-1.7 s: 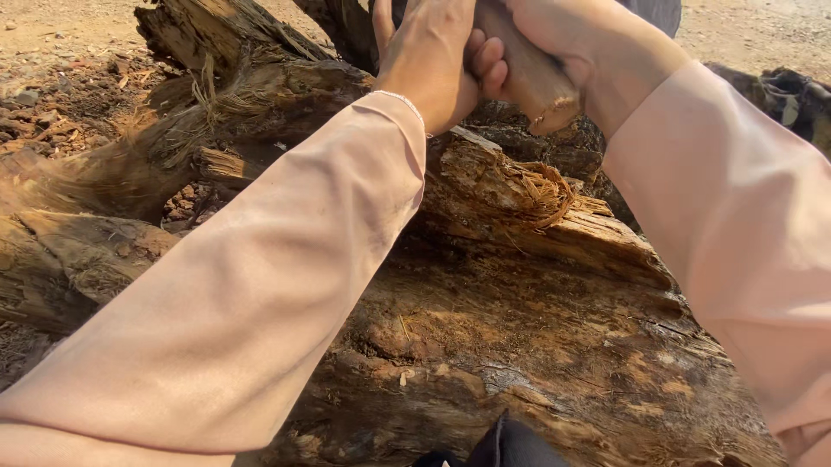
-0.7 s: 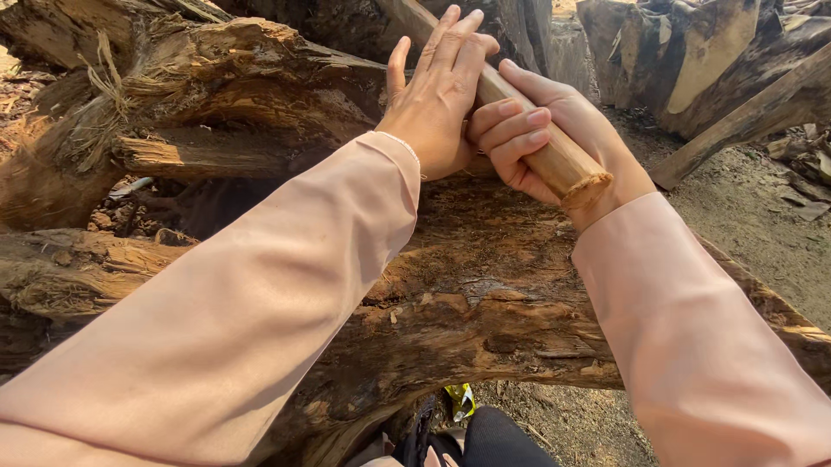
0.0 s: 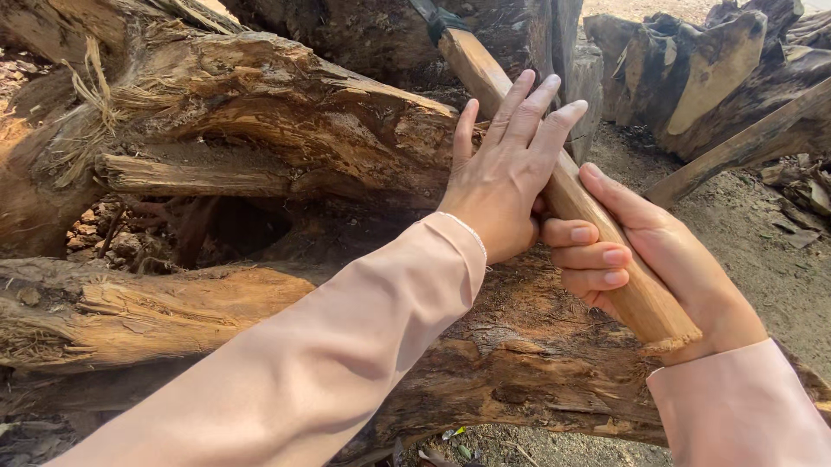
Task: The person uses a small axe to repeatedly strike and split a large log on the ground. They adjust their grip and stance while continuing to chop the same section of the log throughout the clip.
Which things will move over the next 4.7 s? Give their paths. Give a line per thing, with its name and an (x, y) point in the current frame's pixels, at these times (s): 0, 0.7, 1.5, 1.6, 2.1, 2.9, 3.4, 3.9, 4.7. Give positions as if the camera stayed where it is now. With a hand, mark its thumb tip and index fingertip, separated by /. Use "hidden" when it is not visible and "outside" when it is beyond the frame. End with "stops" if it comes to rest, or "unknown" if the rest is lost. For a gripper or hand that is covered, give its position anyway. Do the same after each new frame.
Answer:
wooden-handled chisel-like axe: (500, 101) (555, 261) (776, 453) outside outside outside outside (792, 110) (650, 119)
left hand: (525, 203)/(584, 93) (594, 231)/(577, 256) outside outside outside outside outside outside/(821, 176) (700, 115)/(706, 128)
right hand: (600, 164)/(559, 194) (627, 437)/(604, 405) outside outside outside outside outside (789, 98)/(766, 114) (606, 116)/(615, 129)

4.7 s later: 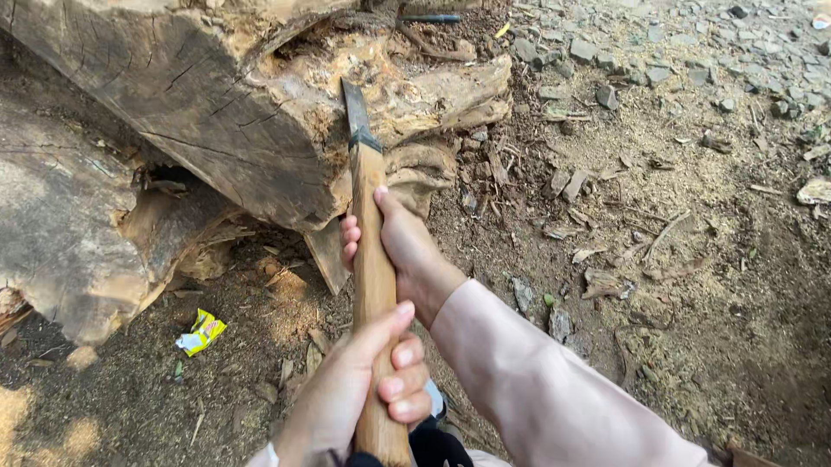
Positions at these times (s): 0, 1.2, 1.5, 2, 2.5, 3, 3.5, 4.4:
wooden-handled chisel-like axe: (370, 233) (368, 131) (388, 137) (377, 129) (398, 141) (393, 139) (394, 139) (388, 132)
left hand: (414, 301)/(410, 335) (400, 221)/(375, 227) (406, 184)/(414, 204) (379, 149)/(411, 178) (394, 177)/(432, 212) (392, 204)/(424, 242) (394, 210)/(433, 241) (424, 224)/(436, 247)
right hand: (379, 186)/(357, 211) (383, 129)/(363, 138) (390, 115)/(375, 137) (379, 106)/(360, 128) (395, 115)/(383, 142) (399, 120)/(383, 148) (394, 134)/(385, 165) (384, 141)/(383, 169)

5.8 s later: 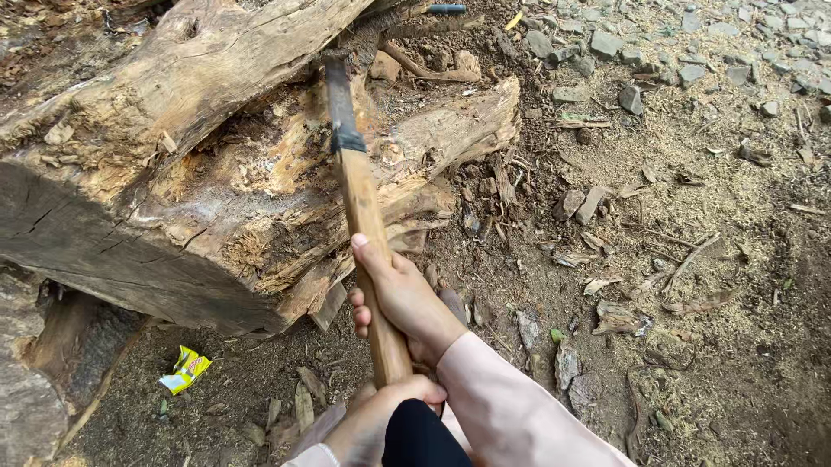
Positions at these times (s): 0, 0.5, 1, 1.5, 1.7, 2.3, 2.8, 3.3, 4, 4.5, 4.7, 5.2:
wooden-handled chisel-like axe: (365, 218) (373, 216) (383, 206) (424, 207) (382, 213) (351, 229) (343, 247) (341, 234) (368, 184) (424, 51) (381, 218) (375, 261)
left hand: (444, 375)/(428, 388) (425, 377)/(408, 390) (436, 360)/(423, 373) (445, 332)/(432, 331) (439, 355)/(431, 365) (427, 394)/(420, 409) (423, 409)/(424, 417) (424, 371)/(409, 382) (466, 232)/(457, 259) (464, 3)/(467, 21) (469, 331)/(451, 326) (468, 404)/(466, 407)
right hand: (362, 234)/(360, 261) (367, 229)/(365, 258) (383, 209)/(377, 239) (435, 192)/(412, 232) (387, 214)/(375, 238) (363, 234)/(348, 266) (340, 249)/(337, 283) (318, 278)/(332, 283) (333, 142)/(328, 160) (318, 61)/(326, 88) (362, 230)/(375, 250) (370, 229)/(342, 281)

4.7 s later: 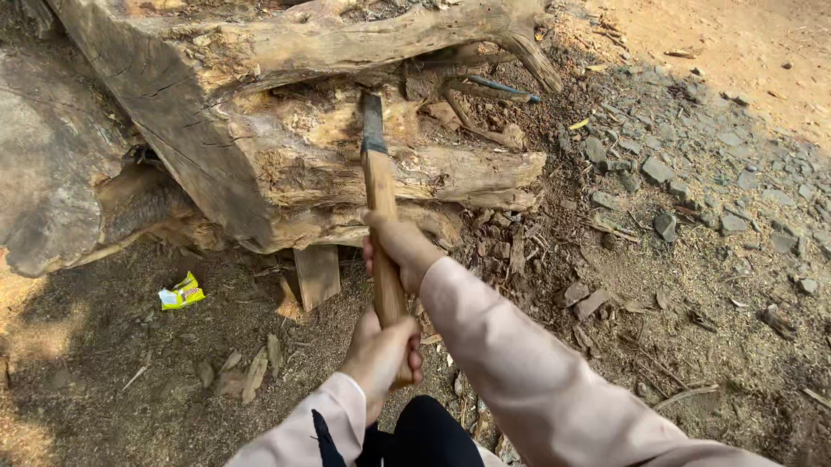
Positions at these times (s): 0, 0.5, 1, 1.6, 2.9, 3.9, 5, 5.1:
wooden-handled chisel-like axe: (382, 208) (356, 218) (275, 227) (260, 254) (292, 240) (248, 215) (339, 208) (330, 227)
left hand: (414, 326)/(403, 320) (374, 347)/(374, 356) (322, 363)/(305, 392) (263, 404)/(242, 394) (246, 413)/(260, 382) (214, 286)/(245, 312) (329, 291)/(336, 314) (322, 320)/(333, 346)
right hand: (364, 211)/(367, 230) (364, 199)/(329, 228) (288, 203)/(254, 239) (296, 236)/(245, 262) (292, 247)/(274, 272) (268, 174)/(255, 198) (360, 175)/(343, 195) (347, 194)/(332, 219)

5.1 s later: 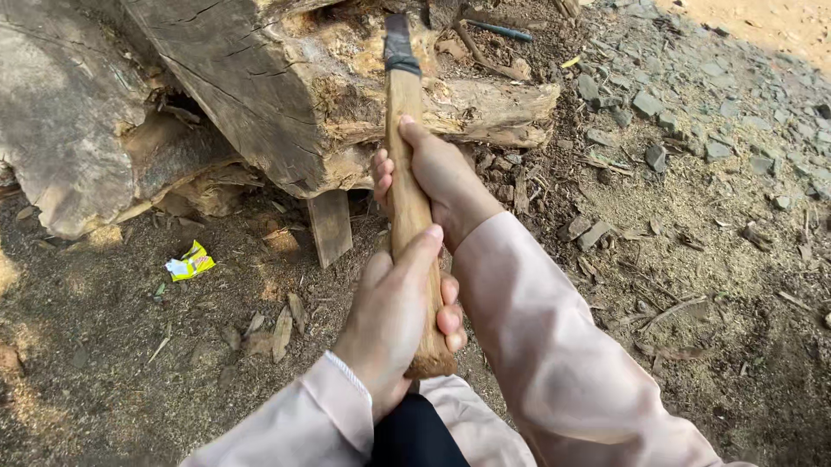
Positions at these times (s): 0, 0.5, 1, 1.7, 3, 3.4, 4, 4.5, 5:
wooden-handled chisel-like axe: (406, 149) (349, 145) (397, 167) (359, 132) (318, 118) (393, 176) (384, 109) (345, 126) (361, 134)
left hand: (431, 232)/(437, 259) (350, 232)/(377, 248) (418, 283)/(413, 305) (388, 225)/(388, 256) (302, 161)/(348, 183) (398, 258)/(414, 290) (393, 155)/(398, 191) (363, 214)/(378, 246) (350, 192)/(377, 228)
right hand: (404, 122)/(390, 149) (360, 114)/(339, 138) (412, 134)/(385, 162) (370, 103)/(350, 137) (342, 88)/(317, 130) (405, 134)/(382, 160) (406, 75)/(381, 96) (368, 108)/(343, 132) (389, 109)/(359, 134)

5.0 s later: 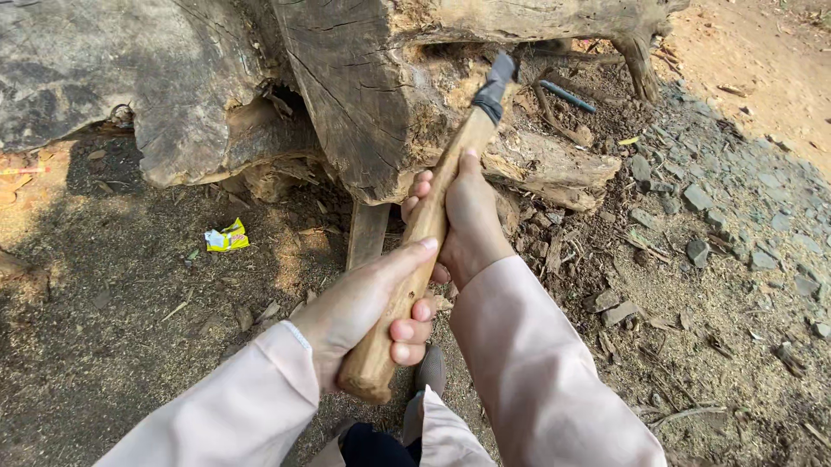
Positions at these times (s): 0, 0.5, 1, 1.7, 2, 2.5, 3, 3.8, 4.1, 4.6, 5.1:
wooden-handled chisel-like axe: (451, 175) (460, 187) (484, 227) (553, 175) (511, 186) (510, 184) (558, 172) (541, 169) (551, 163) (540, 169) (548, 167)
left hand: (441, 229)/(453, 267) (470, 255)/(477, 284) (468, 327)/(466, 342) (553, 235)/(548, 268) (520, 243)/(505, 269) (520, 236)/(514, 257) (549, 214)/(561, 234) (555, 193)/(567, 224) (579, 217)/(562, 239) (543, 206)/(554, 237) (551, 207)/(563, 241)
right hand: (473, 156)/(440, 171) (465, 167)/(446, 189) (494, 221)/(463, 228) (553, 182)/(543, 175) (511, 190)/(482, 202) (507, 190)/(485, 202) (537, 165)/(530, 179) (526, 170)/(513, 194) (548, 164)/(534, 175) (536, 174)/(525, 193) (547, 166)/(538, 187)

